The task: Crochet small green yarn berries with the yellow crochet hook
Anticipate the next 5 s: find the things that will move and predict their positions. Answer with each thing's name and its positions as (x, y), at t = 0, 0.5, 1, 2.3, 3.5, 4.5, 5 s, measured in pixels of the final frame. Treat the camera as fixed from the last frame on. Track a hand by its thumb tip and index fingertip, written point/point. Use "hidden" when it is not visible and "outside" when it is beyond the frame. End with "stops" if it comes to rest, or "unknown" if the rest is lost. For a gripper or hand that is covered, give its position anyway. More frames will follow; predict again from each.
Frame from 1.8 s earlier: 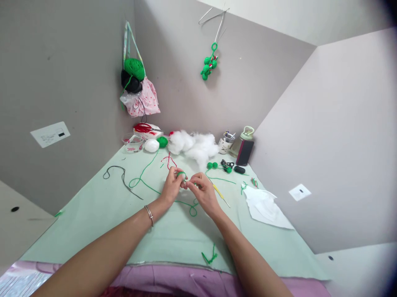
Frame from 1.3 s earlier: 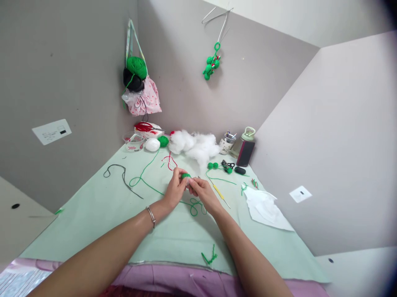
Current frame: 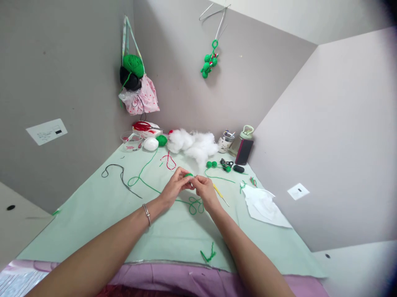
right hand: (190, 178)/(195, 188) (188, 180)/(189, 189) (190, 182)/(190, 190) (188, 182)/(191, 191) (189, 186)/(191, 195) (193, 180)/(191, 186) (201, 173)/(201, 183)

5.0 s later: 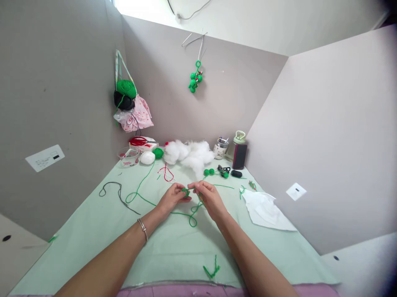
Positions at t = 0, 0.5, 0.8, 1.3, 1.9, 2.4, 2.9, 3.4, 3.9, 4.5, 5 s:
small green crocheted berry: (185, 192) (183, 191) (181, 190) (168, 181) (162, 178) (177, 186) (173, 184) (169, 183) (184, 192) (185, 192) (190, 193)
yellow crochet hook: (217, 200) (217, 200) (217, 200) (217, 200) (217, 200) (217, 200) (217, 200) (211, 195) (218, 178) (215, 180) (210, 190)
long green yarn strand: (193, 216) (192, 217) (192, 218) (191, 216) (189, 224) (183, 221) (179, 224) (182, 223) (182, 224) stops
left hand: (189, 189)/(190, 186) (189, 192)/(188, 186) (188, 190)/(187, 184) (174, 177)/(173, 174) (168, 175)/(168, 172) (184, 185)/(183, 181) unknown
right hand: (195, 183)/(197, 193) (186, 196)/(189, 202) (184, 197)/(187, 203) (197, 182)/(194, 192) (198, 198)/(196, 201) (181, 195)/(181, 202) (179, 226)/(178, 227) (206, 194)/(211, 195) (215, 177)/(210, 179) (212, 180)/(206, 180) (200, 188)/(196, 186)

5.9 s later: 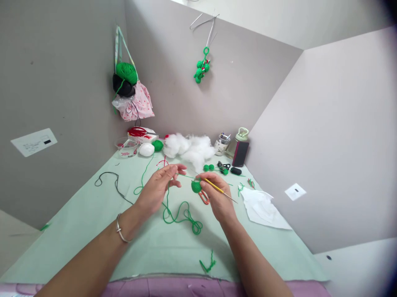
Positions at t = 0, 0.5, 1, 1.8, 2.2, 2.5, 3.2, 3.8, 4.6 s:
small green crocheted berry: (197, 186) (187, 209) (191, 202) (192, 218) (191, 222) (189, 222) (189, 228) (188, 222) (189, 229)
yellow crochet hook: (216, 187) (209, 204) (216, 216) (226, 225) (227, 223) (228, 213) (234, 216) (218, 254) (235, 215)
long green yarn strand: (182, 215) (192, 226) (192, 224) (179, 220) (177, 222) (176, 223) (176, 223) (182, 206) (176, 222)
left hand: (179, 164)/(177, 179) (194, 222)/(184, 202) (190, 207)/(189, 183) (194, 226)/(186, 186) (196, 230)/(186, 183) (194, 231)/(191, 186) (188, 235)/(197, 196) (193, 225)/(185, 191) (189, 233)/(193, 199)
right hand: (200, 182)/(200, 178) (190, 199)/(191, 197) (202, 199)/(198, 196) (208, 214)/(204, 213) (206, 214)/(197, 211) (218, 211)/(207, 215) (217, 220)/(205, 227) (200, 229)/(189, 225) (218, 218)/(207, 226)

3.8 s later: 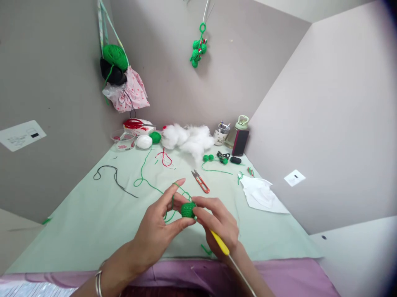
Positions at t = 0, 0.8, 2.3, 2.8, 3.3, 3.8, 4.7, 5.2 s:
small green crocheted berry: (189, 210) (190, 217) (181, 208) (182, 214) (182, 210) (182, 213) (184, 222) (185, 220)
yellow crochet hook: (218, 241) (236, 202) (223, 209) (220, 199) (205, 269) (231, 235) (218, 277) (208, 273)
long green yarn strand: (182, 196) (176, 211) (185, 197) (185, 200) (183, 197) (184, 198) (186, 204) (188, 205)
left hand: (193, 213)/(185, 181) (190, 221)/(192, 188) (183, 210)/(182, 181) (186, 216)/(183, 185) (187, 209)/(176, 182) (188, 214)/(178, 182) (188, 226)/(177, 189) (185, 219)/(184, 192)
right hand: (200, 217)/(190, 213) (219, 206)/(207, 214) (202, 208)/(192, 212) (198, 207)/(190, 215) (190, 224)/(180, 229) (205, 219)/(193, 217) (194, 236)/(186, 234) (193, 233)/(182, 229)

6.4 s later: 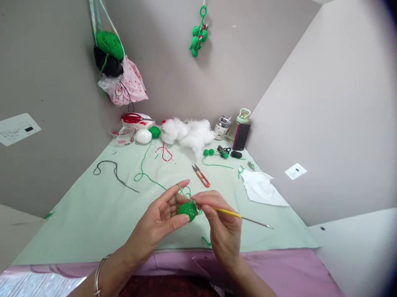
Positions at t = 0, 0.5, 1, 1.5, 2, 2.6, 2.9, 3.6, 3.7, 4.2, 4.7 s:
small green crocheted berry: (188, 211) (191, 212) (185, 213) (186, 215) (185, 217) (185, 213) (189, 216) (183, 221) (183, 223) (188, 214) (186, 222)
yellow crochet hook: (227, 212) (225, 233) (229, 197) (226, 197) (230, 197) (226, 245) (210, 256) (242, 224) (241, 212) (228, 228) (216, 251)
long green yarn strand: (187, 194) (187, 196) (194, 203) (188, 198) (189, 201) (186, 198) (190, 200) (190, 201) (191, 202) (188, 198) (190, 201)
left hand: (189, 213)/(187, 181) (190, 205)/(194, 186) (186, 209)/(193, 189) (198, 224)/(193, 187) (191, 225)/(195, 192) (195, 219)/(189, 189) (184, 205)/(188, 186) (184, 217)/(197, 189) (183, 217)/(198, 191) (186, 205)/(190, 184) (186, 207)/(192, 187)
right hand: (204, 202)/(195, 204) (202, 210)/(194, 204) (219, 197)/(210, 202) (212, 198)/(202, 203) (214, 200)/(202, 208) (197, 223)/(186, 216) (199, 225)/(187, 226) (216, 222)/(206, 216) (222, 211)/(211, 212) (202, 214)/(191, 209) (193, 222)/(186, 215)

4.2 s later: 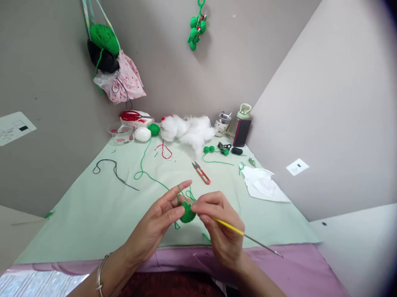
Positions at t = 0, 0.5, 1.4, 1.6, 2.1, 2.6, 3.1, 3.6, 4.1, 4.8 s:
small green crocheted berry: (188, 212) (186, 220) (178, 220) (182, 220) (187, 215) (186, 216) (185, 217) stops
yellow crochet hook: (229, 226) (217, 249) (230, 197) (228, 195) (229, 198) (235, 203) (243, 231) (239, 210) (238, 204) (233, 205)
left hand: (186, 203)/(190, 182) (186, 205)/(192, 184) (179, 202)/(198, 195) (182, 207)/(198, 195) (194, 222)/(192, 188) (193, 225)/(192, 190) (191, 219)/(188, 189) (191, 223)/(189, 190) stops
right hand: (203, 212)/(191, 207) (194, 220)/(186, 214) (217, 196)/(208, 204) (220, 195)/(210, 205) (216, 200)/(205, 206) (215, 207)/(200, 214) (213, 225)/(198, 220) (217, 212)/(204, 217) (219, 208)/(204, 218) (210, 211)/(198, 221)

